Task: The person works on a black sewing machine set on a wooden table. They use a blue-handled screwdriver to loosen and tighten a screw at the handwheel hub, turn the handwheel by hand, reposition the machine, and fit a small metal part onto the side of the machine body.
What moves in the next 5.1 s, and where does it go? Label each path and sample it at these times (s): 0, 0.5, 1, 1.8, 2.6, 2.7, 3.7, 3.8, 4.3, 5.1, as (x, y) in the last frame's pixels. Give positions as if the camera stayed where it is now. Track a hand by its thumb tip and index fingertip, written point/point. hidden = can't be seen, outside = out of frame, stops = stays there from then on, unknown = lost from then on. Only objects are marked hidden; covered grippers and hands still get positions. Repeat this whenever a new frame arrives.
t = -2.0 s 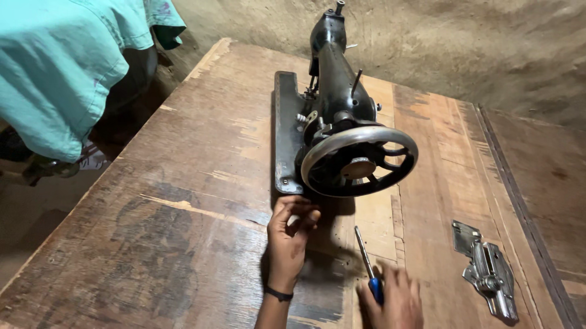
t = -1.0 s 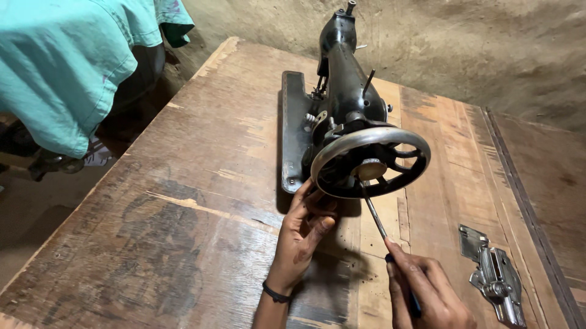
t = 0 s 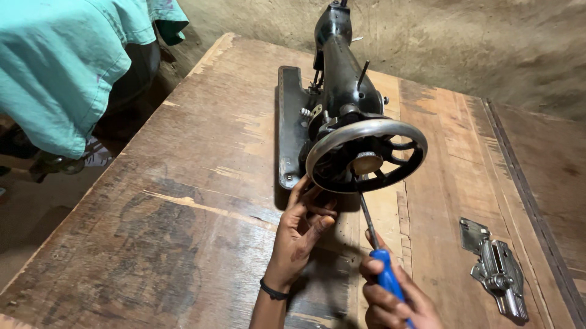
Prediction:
blue-handled screwdriver: (378, 250) (362, 253) (381, 282) (385, 289) (390, 312) stops
left hand: (330, 220)/(332, 213) (331, 219)/(332, 207) (331, 214)/(331, 208) (326, 218)/(330, 210) (338, 227)/(338, 231) (334, 221)/(335, 227) (322, 212)/(307, 196) stops
right hand: (382, 262)/(373, 231) (376, 259)/(360, 234) (398, 301)/(375, 275) (386, 304)/(389, 284) (349, 235)/(347, 222) (349, 231)/(349, 220) (357, 183)/(362, 179) (357, 182)/(362, 179) stops

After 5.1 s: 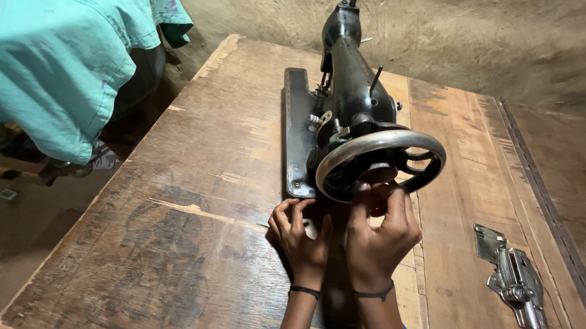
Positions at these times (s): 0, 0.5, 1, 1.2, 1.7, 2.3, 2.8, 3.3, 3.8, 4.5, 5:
blue-handled screwdriver: (402, 325) (402, 325) (402, 325) (402, 325) (402, 325) (356, 271) (385, 284) (368, 270) (361, 266) stops
left hand: (329, 217)/(312, 203) (329, 215)/(312, 204) (327, 215)/(312, 203) (327, 215)/(312, 204) (328, 215)/(313, 205) (325, 215)/(312, 204) (323, 213)/(311, 203) (324, 214)/(312, 204) (325, 214)/(314, 203) (339, 239)/(346, 233) (342, 313)/(358, 303)
right hand: (365, 186)/(371, 190) (365, 185)/(367, 193) (370, 193)/(375, 200) (363, 191)/(374, 191) (363, 185)/(372, 188) (355, 279)/(367, 259) (386, 292)/(379, 279) (369, 259)/(365, 240) (361, 257)/(365, 232) (365, 254)/(368, 230) (366, 242)/(364, 220)

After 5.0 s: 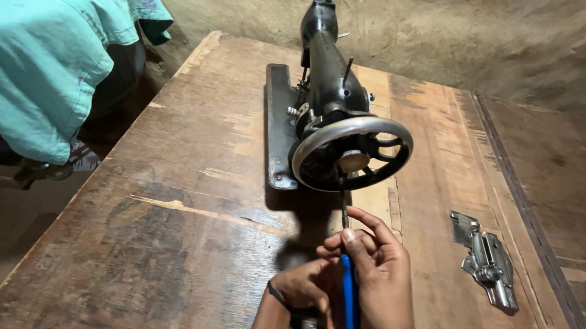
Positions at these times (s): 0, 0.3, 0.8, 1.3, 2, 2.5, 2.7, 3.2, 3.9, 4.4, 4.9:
blue-handled screwdriver: (346, 251) (346, 251) (352, 254) (360, 252) (370, 251) stops
left hand: (327, 303)/(344, 292) (338, 319)/(345, 303) (353, 309)/(363, 295) (330, 247)/(349, 248) (359, 230)/(369, 234) (355, 225)/(365, 228) (358, 223)/(365, 229) (357, 221)/(367, 225) (356, 220)/(364, 221) (354, 223)/(364, 222) (355, 219)/(366, 212)
right hand: (348, 231)/(347, 211) (346, 226)/(344, 206) (337, 271)/(364, 238) (371, 271)/(367, 248) (388, 264)/(365, 266) (384, 274)/(363, 256) (374, 274)/(374, 256) (388, 265)/(368, 260) (365, 273)/(381, 254) (385, 265)/(371, 248) (383, 260)/(362, 247)

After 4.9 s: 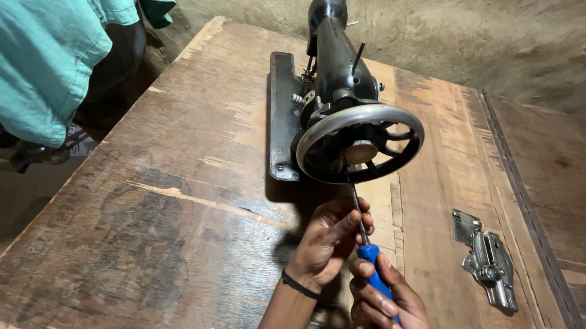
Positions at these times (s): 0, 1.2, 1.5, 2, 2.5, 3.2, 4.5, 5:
blue-handled screwdriver: (366, 245) (365, 246) (366, 245) (370, 245) (347, 247) (353, 248) (360, 267) (387, 243)
left hand: (356, 213)/(367, 207) (312, 177)/(306, 156) (310, 179)/(303, 157) (309, 181)/(303, 155) (306, 183)/(305, 156) (311, 187)/(308, 157) (312, 185)/(308, 159) (310, 196)/(309, 160)
right hand: (383, 256)/(361, 242) (360, 260)/(370, 240) (362, 261)/(373, 240) (368, 253)/(370, 234) (366, 264)/(348, 238) (349, 254)/(356, 234) (357, 285)/(362, 239) (387, 264)/(395, 231)

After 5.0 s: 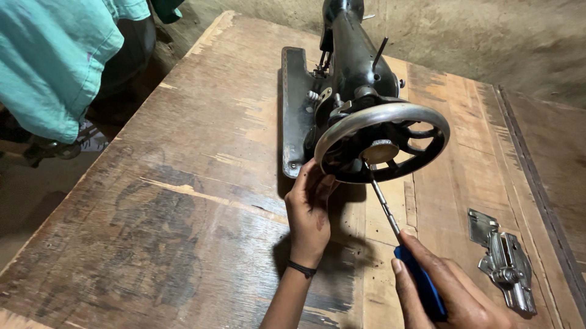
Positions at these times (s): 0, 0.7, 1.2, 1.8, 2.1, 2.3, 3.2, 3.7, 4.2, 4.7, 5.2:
blue-handled screwdriver: (401, 243) (398, 243) (392, 242) (390, 246) (388, 248) (385, 251) (402, 258) (399, 258) stops
left hand: (321, 194)/(320, 157) (332, 186)/(324, 155) (335, 177)/(328, 153) (341, 175)/(333, 158) (340, 176)/(333, 157) (341, 176)/(335, 163) (317, 189)/(276, 159) (276, 167)/(277, 165) (283, 141)/(275, 142) (284, 140)/(278, 135) (287, 158)/(280, 153)
right hand: (401, 264)/(410, 231) (396, 262)/(403, 231) (385, 255)/(393, 229) (385, 266)/(394, 238) (382, 271)/(390, 242) (381, 271)/(387, 242) (399, 270)/(409, 255) (396, 272)/(405, 255) (395, 273)/(405, 255) (396, 273)/(405, 256) (393, 269)/(403, 252)

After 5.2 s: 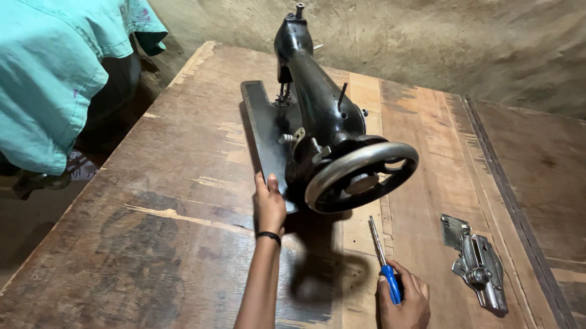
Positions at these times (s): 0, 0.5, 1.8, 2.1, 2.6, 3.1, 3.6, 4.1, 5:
black sewing machine: (316, 123) (320, 132) (316, 136) (310, 141) (310, 154) stops
blue-handled screwdriver: (385, 264) (383, 263) (389, 264) (391, 263) (389, 266) (380, 262) (383, 279) hidden hidden
left hand: (272, 176)/(266, 171) (277, 191)/(266, 187) (274, 171)/(271, 185) (273, 183)/(275, 204) (278, 204)/(281, 214) (286, 210)/(273, 204) (288, 210)/(278, 203) (290, 215)/(288, 213) (288, 218)/(287, 218)
right hand: (382, 278)/(391, 261) (380, 278)/(387, 259) (387, 278)/(395, 261) (385, 276)/(396, 261) (388, 280)/(395, 262) (380, 281)/(384, 261) (339, 219)/(354, 195) (324, 198)/(328, 207) (343, 198)/(356, 196)

